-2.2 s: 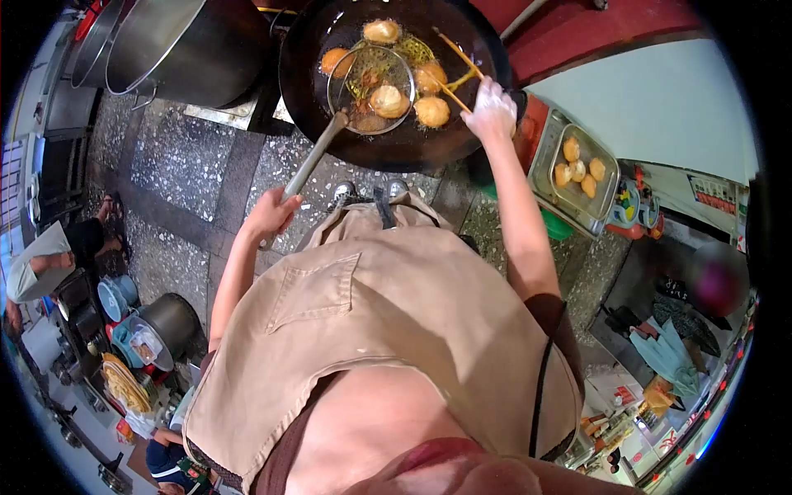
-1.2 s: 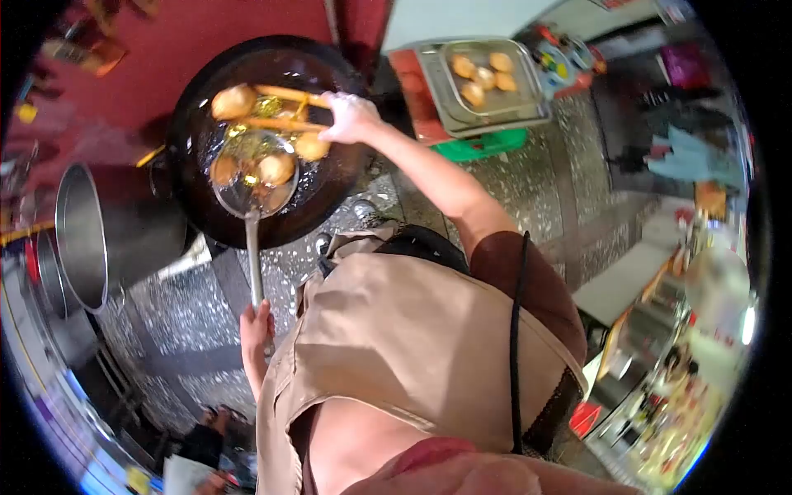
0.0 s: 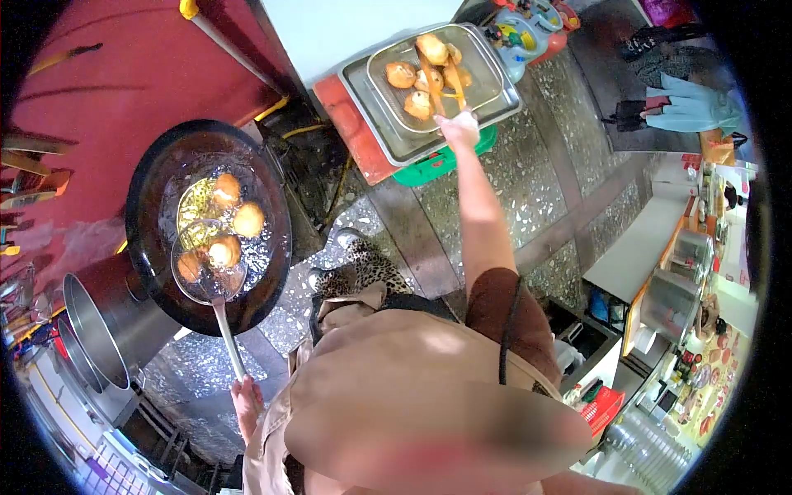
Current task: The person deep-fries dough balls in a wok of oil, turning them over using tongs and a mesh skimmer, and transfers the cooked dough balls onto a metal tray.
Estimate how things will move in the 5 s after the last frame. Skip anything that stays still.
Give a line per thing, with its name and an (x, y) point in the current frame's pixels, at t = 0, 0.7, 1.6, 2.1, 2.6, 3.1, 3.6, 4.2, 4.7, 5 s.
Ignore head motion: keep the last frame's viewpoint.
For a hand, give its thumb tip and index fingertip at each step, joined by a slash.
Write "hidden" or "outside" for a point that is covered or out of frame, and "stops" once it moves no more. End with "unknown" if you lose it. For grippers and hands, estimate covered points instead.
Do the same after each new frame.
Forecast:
wooden tongs: (447, 90) (378, 137) (264, 229) (265, 237) (265, 290) (299, 303) (289, 300) (284, 310) (278, 327) (282, 297)
mesh skimmer with metal handle: (218, 302) (217, 302) (213, 319) (182, 305) (212, 276) (221, 269) (215, 270) (215, 273) (220, 273) (214, 292)
pale golden fried dough ball: (224, 252) (224, 254) (208, 278) (167, 260) (214, 219) (224, 216) (211, 216) (207, 223) (213, 219) (199, 245)
left hand: (246, 374)/(250, 382) (247, 371)/(252, 382) (248, 376)/(253, 386) (238, 364)/(241, 371) (257, 297)/(254, 307) (277, 280)/(271, 290) (272, 285)/(266, 296) (265, 293)/(260, 304) (249, 309)/(247, 319) (258, 335)/(258, 341)
right hand: (437, 119)/(467, 111) (388, 174)/(384, 167) (294, 269)/(285, 240) (296, 284)/(284, 249) (300, 327)/(310, 274) (328, 337)/(337, 290) (327, 335)/(334, 288) (322, 343)/(327, 297) (313, 355)/(315, 310) (311, 331)/(322, 288)

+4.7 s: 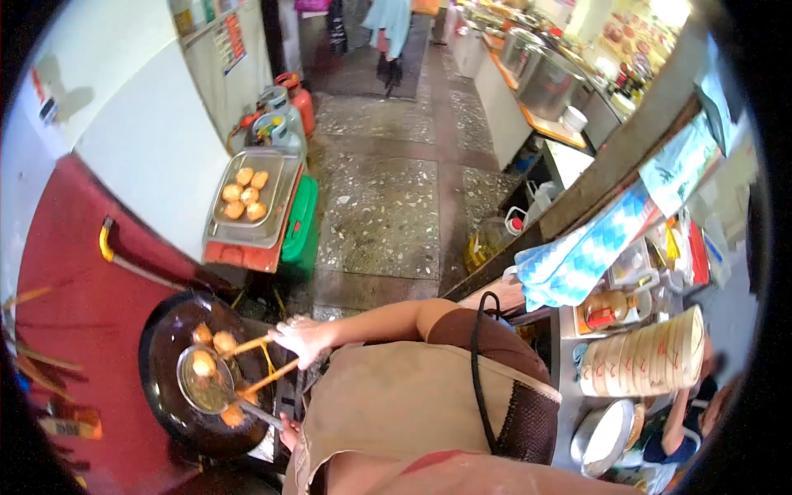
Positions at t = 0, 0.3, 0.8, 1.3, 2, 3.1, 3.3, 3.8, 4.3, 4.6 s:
wooden tongs: (260, 361) (248, 341) (236, 350) (219, 358) (207, 346) (193, 343) (197, 340) (197, 332) stops
pale golden fried dough ball: (203, 363) (195, 367) (194, 374) (195, 376) (198, 379) (203, 371) (203, 371) (204, 365) stops
right hand: (305, 367)/(271, 331) (283, 348)/(260, 312) (273, 343)/(239, 315) (251, 357)/(224, 327) (239, 348)/(211, 317) (205, 317)/(188, 322) (206, 315)/(189, 321) (208, 306)/(190, 309) stops

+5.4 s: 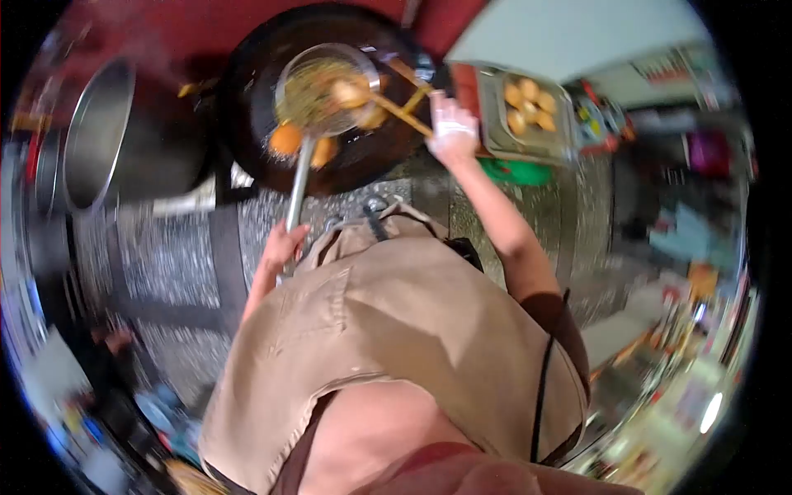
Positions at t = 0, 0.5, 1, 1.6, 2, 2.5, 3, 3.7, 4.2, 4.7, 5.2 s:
wooden tongs: (408, 101) (504, 146) (514, 151) (516, 129) (514, 128) (514, 126) (515, 124) (533, 123) (523, 152) (393, 189) (335, 214)
mesh skimmer with metal handle: (309, 136) (298, 133) (283, 134) (277, 138) (276, 138) (274, 140) (271, 140) (277, 139) (277, 134) (274, 142) (271, 153)
pale golden fried dough ball: (351, 92) (328, 77) (298, 77) (285, 84) (283, 82) (278, 84) (278, 87) (303, 84) (322, 92) (317, 102) (311, 118)
left hand: (308, 226)/(300, 233) (305, 223)/(300, 231) (311, 215)/(306, 226) (314, 221)/(312, 232) (314, 220)/(312, 232) (315, 220)/(313, 230) (312, 222)/(310, 233) (302, 213)/(296, 222) (278, 191)/(270, 198) unknown
right hand: (434, 137)/(442, 93) (487, 161)/(488, 157) (512, 163)/(496, 160) (515, 138)/(503, 136) (510, 138)/(499, 137) unknown

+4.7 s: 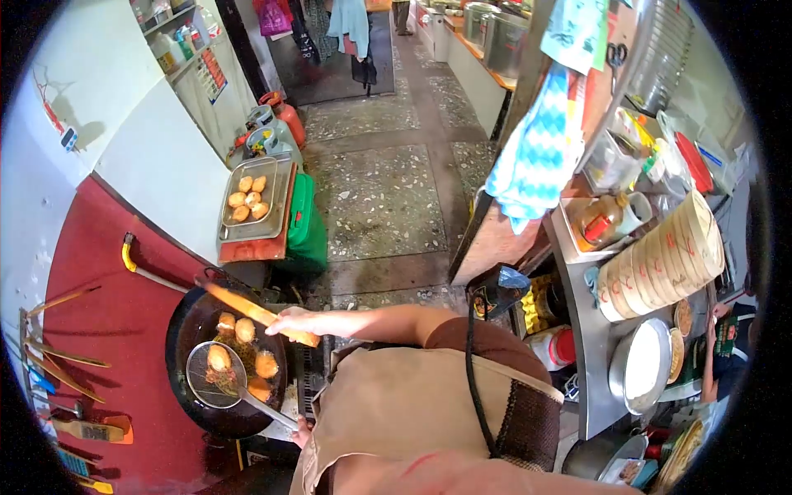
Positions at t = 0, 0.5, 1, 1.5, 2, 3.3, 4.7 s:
wooden tongs: (256, 313) (269, 354) (270, 349) (274, 292) (241, 293) (238, 328) (238, 313)
mesh skimmer with metal handle: (255, 399) (252, 399) (255, 400) (244, 409) (237, 407) stops
pale golden fried dough ball: (228, 363) (227, 365) (226, 363) (213, 381) (206, 384) stops
golden fried dough ball: (226, 323) (226, 323) (226, 323) (226, 323) (226, 323) (227, 328) (219, 342)
golden fried dough ball: (245, 330) (245, 330) (245, 330) (245, 330) (245, 330) (232, 357) (211, 364)
right hand: (267, 332)/(275, 331) (287, 371)/(293, 365) (288, 368)/(294, 364) (288, 300)/(294, 304) (255, 299)/(261, 298) (255, 317)/(230, 306) (258, 306)/(231, 289)

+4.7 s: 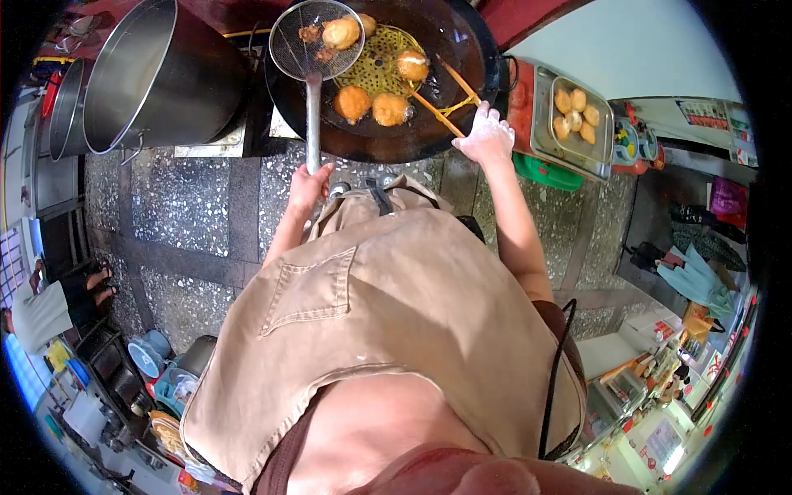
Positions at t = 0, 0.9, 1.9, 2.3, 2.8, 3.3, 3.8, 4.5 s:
wooden tongs: (453, 105) (419, 88) (514, 116) (590, 171) (597, 175) (539, 121) (411, 117) (425, 100)
mesh skimmer with metal handle: (314, 80) (315, 80) (319, 82) (326, 80) (322, 86) (315, 77) (326, 84) (327, 99)
pale golden fried dough ball: (342, 32) (344, 32) (349, 30) (353, 33) (349, 34) (349, 30) (367, 41) (366, 64)
golden fried dough ball: (412, 66) (398, 59) (503, 47) (586, 146) (579, 143) stops
left hand: (332, 165)/(323, 172) (331, 166)/(324, 172) (327, 165)/(320, 172) (331, 163)/(323, 173) (330, 169)/(324, 179) (322, 171)/(315, 180) (321, 179)/(313, 182) (317, 188)/(307, 192)
right hand: (460, 141)/(489, 103) (421, 118)/(450, 100) (511, 151)/(514, 139) (579, 189)/(593, 194) (593, 195)/(603, 194) (526, 153)/(551, 140) (415, 159)/(445, 129) (432, 138)/(434, 120)

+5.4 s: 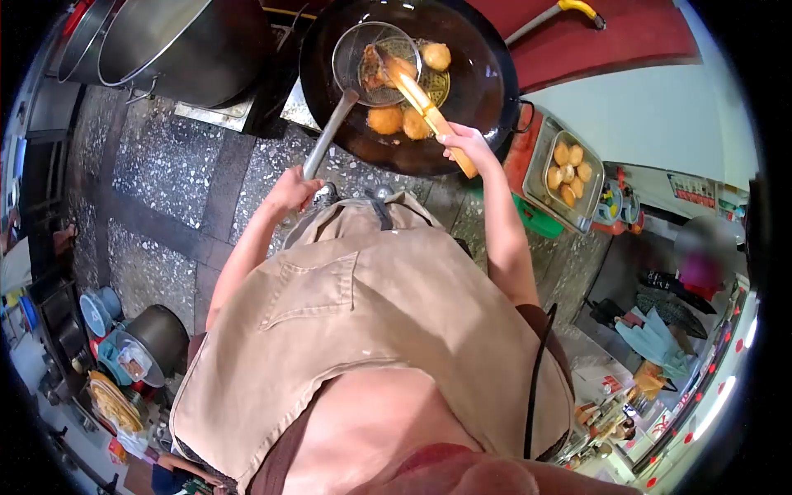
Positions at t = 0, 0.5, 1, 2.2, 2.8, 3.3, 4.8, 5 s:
wooden tongs: (426, 109) (452, 115) (446, 115) (451, 113) (418, 104) (428, 114) (386, 142) (391, 146)
mesh skimmer with metal handle: (350, 95) (351, 94) (353, 96) (355, 97) (357, 99) (353, 94) (331, 90) (327, 91)
pale golden fried dough ball: (397, 71) (398, 67) (399, 66) (402, 70) (383, 65) (389, 60) (357, 104) (357, 104)
left hand: (324, 182)/(313, 185) (325, 182)/(313, 185) (328, 186)/(317, 188) (328, 186)/(318, 187) (332, 186)/(321, 188) (333, 184)/(322, 186) (288, 172)/(274, 177) (276, 171)/(262, 175)
right hand: (439, 136)/(436, 126) (458, 147)/(461, 138) (451, 147)/(458, 135) (454, 141)/(457, 131) (425, 139)/(441, 120) (429, 139)/(429, 137) (396, 173)/(422, 146) (402, 180)/(426, 153)

